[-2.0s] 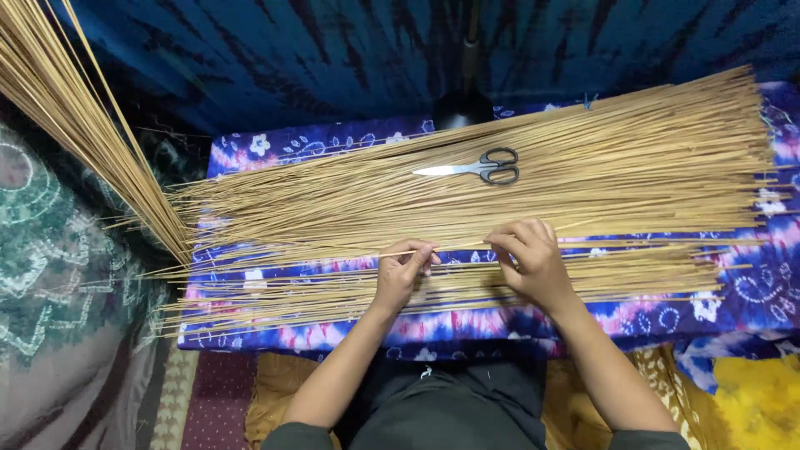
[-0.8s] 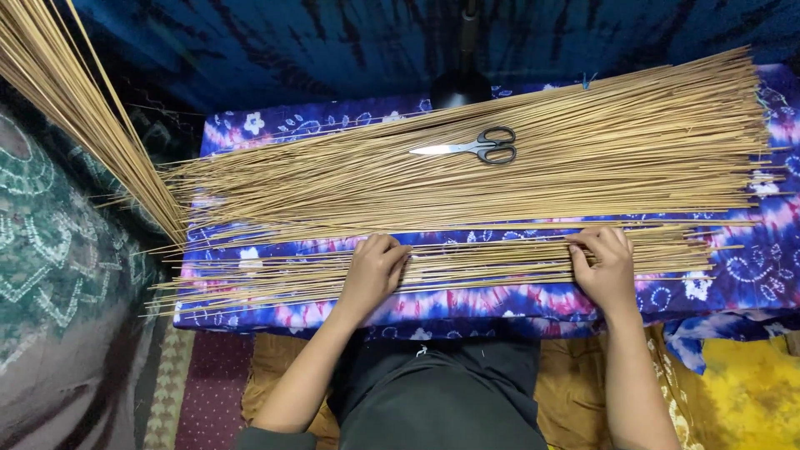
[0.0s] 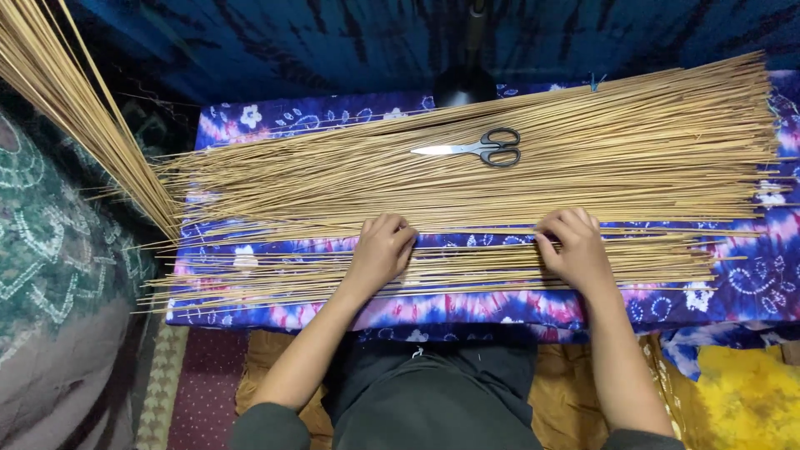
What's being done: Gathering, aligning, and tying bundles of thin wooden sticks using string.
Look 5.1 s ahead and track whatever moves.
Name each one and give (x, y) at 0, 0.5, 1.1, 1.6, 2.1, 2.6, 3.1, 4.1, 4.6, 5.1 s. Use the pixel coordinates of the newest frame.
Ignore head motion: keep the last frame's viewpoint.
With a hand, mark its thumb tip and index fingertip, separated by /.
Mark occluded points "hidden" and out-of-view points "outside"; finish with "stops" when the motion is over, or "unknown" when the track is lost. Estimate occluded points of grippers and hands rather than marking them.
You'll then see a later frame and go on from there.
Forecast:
small bundle of thin wooden sticks: (438, 270) (436, 274) (438, 273) (436, 281) (434, 286) (435, 286) (433, 286) (395, 276) (366, 282) (379, 282)
left hand: (411, 242)/(414, 238) (434, 301)/(433, 259) (432, 294)/(434, 260) (434, 294)/(437, 275) (436, 296)/(439, 280) (439, 298)/(441, 280) (446, 297)/(443, 280) (459, 273)/(456, 270) (488, 263)/(486, 267) (502, 266)/(501, 267)
right hand: (535, 236)/(538, 234) (504, 281)/(505, 253) (512, 297)/(512, 256) (510, 292)/(513, 275) (511, 294)/(511, 277) (507, 298)/(509, 278) (506, 294)/(506, 276) (546, 276)/(546, 260) (576, 252)/(593, 228) (649, 232)/(610, 216)

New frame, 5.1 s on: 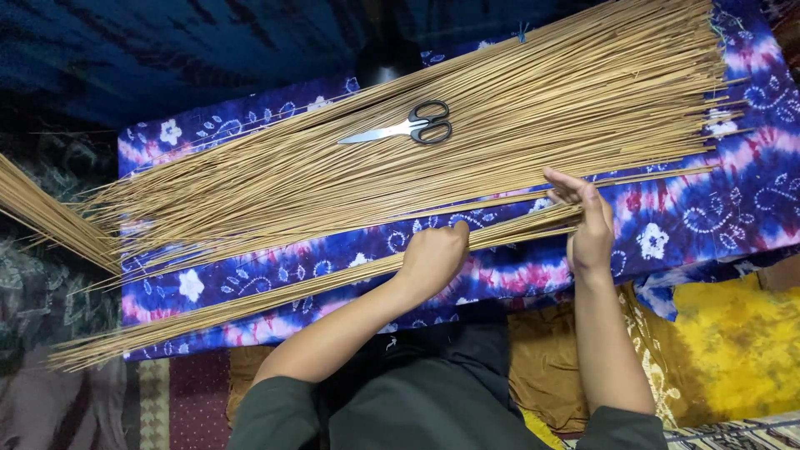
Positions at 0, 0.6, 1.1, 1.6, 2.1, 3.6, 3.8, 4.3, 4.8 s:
small bundle of thin wooden sticks: (331, 280) (322, 285) (313, 284) (313, 283) (311, 283) (307, 283) (305, 281) stops
left hand: (456, 242)/(455, 244) (472, 243)/(473, 242) (480, 248)/(477, 233) (482, 246)/(473, 232) (481, 247)/(473, 234) (478, 256)/(478, 234) (481, 245)/(474, 239) (491, 252)/(469, 245) (486, 256)/(479, 243)
right hand: (591, 185)/(554, 174) (597, 197)/(548, 169) (535, 239)/(525, 197) (532, 230)/(537, 223) (529, 224)/(533, 223) (536, 203)/(535, 231) (561, 194)/(537, 204) (545, 207)/(527, 209) (586, 190)/(537, 176)

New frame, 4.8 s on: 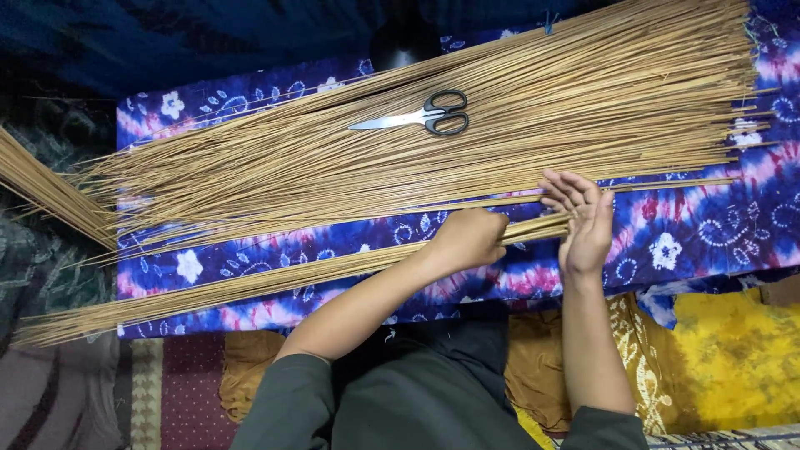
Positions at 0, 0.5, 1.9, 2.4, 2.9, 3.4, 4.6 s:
small bundle of thin wooden sticks: (306, 273) (302, 274) (329, 251) (334, 265) (318, 237) (265, 229) (263, 200)
left hand: (498, 252)/(491, 238) (498, 246)/(501, 223) (470, 233)/(465, 241) (459, 239)/(457, 244) (435, 257)/(436, 248) (296, 204)/(314, 227) (275, 177)/(301, 223)
right hand: (615, 191)/(561, 173) (589, 186)/(540, 184) (505, 256)/(508, 217) (538, 235)/(543, 228) (557, 214)/(558, 214) (514, 216)/(530, 220) (521, 229)/(509, 217)

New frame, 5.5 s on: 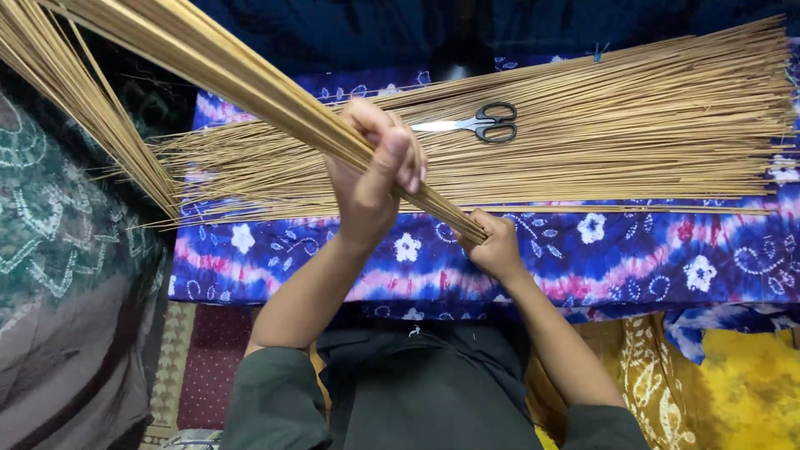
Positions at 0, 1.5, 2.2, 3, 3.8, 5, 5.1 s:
small bundle of thin wooden sticks: (338, 140) (353, 262) (340, 238) (343, 241) (348, 234) (349, 248) (349, 248)
left hand: (403, 129)/(390, 142) (495, 326)/(510, 255) (473, 234)/(471, 234) (474, 248)/(479, 231) (512, 254)/(516, 224) (782, 120)/(783, 114) (774, 125)/(778, 116)
right hand: (454, 233)/(469, 238) (579, 256)/(580, 245) (525, 253)/(526, 233) (528, 253)/(525, 235) (543, 250)/(548, 222) outside (793, 141)/(797, 140)

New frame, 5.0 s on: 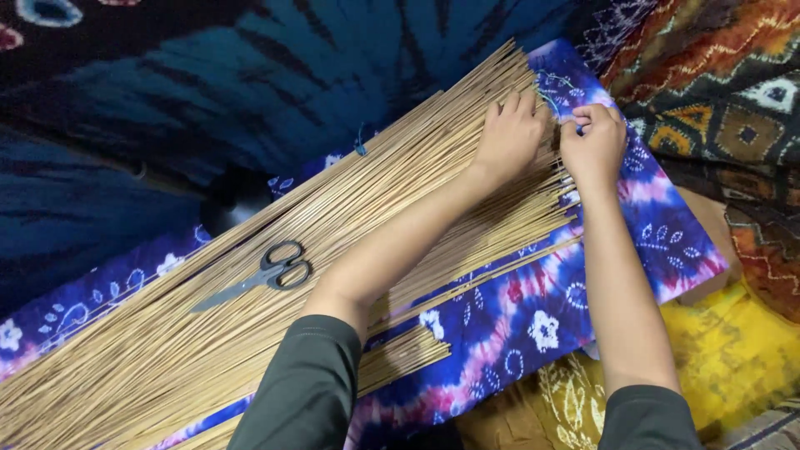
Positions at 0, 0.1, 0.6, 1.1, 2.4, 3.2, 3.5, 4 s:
light green string: (550, 100) (549, 100) (555, 91) (382, 263) (270, 331) (252, 368) (214, 389) (320, 302)
left hand: (539, 123)/(537, 118) (537, 127)/(535, 118) (502, 141)/(513, 119) (392, 252)/(394, 242) (3, 423)/(5, 417) (154, 421)/(167, 429) (245, 418)/(252, 417) (61, 449)/(76, 443)
right hand: (570, 124)/(575, 117) (566, 125)/(569, 121) (575, 109)/(573, 106) (427, 224)/(421, 216) (394, 265)/(391, 262) (426, 243)/(422, 245) (269, 399)/(247, 366) (378, 277)/(373, 281)

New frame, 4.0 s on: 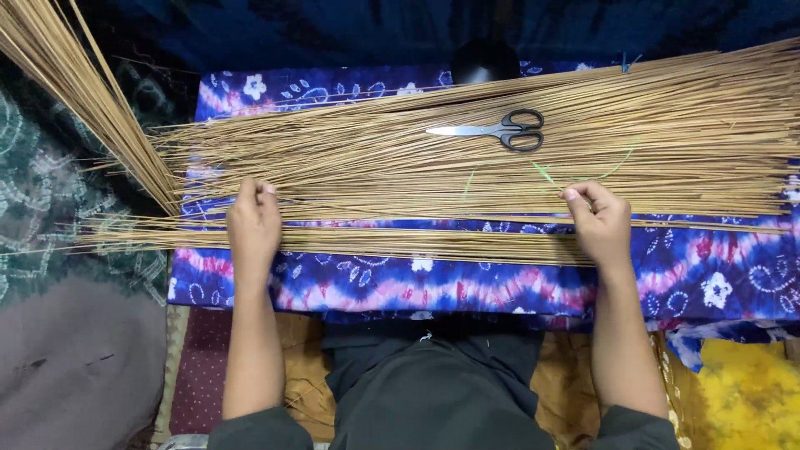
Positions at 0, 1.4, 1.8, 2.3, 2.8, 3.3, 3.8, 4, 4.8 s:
small bundle of thin wooden sticks: (356, 241) (352, 231) (352, 234) (354, 235) (354, 240) (355, 239) (360, 233) (359, 236) (371, 234)
light green string: (550, 179) (678, 178) (705, 217) (669, 213) (676, 215) (676, 215) (678, 221) (681, 220) (685, 220)
left hand: (268, 190)/(273, 194) (474, 254)/(478, 217) (462, 256)/(467, 224) (469, 261)/(471, 228) (468, 259)/(476, 233) (477, 243)/(476, 241) (479, 243)/(478, 231) (484, 255)/(477, 240) (482, 250)/(481, 237)
right hand: (569, 196)/(561, 197) (691, 216)/(688, 226) (672, 241)/(668, 242) (624, 246)/(626, 236) (618, 245)/(620, 239) (622, 246)/(620, 242) (668, 254)/(653, 245) (673, 257)/(658, 249) (672, 256)/(662, 252)

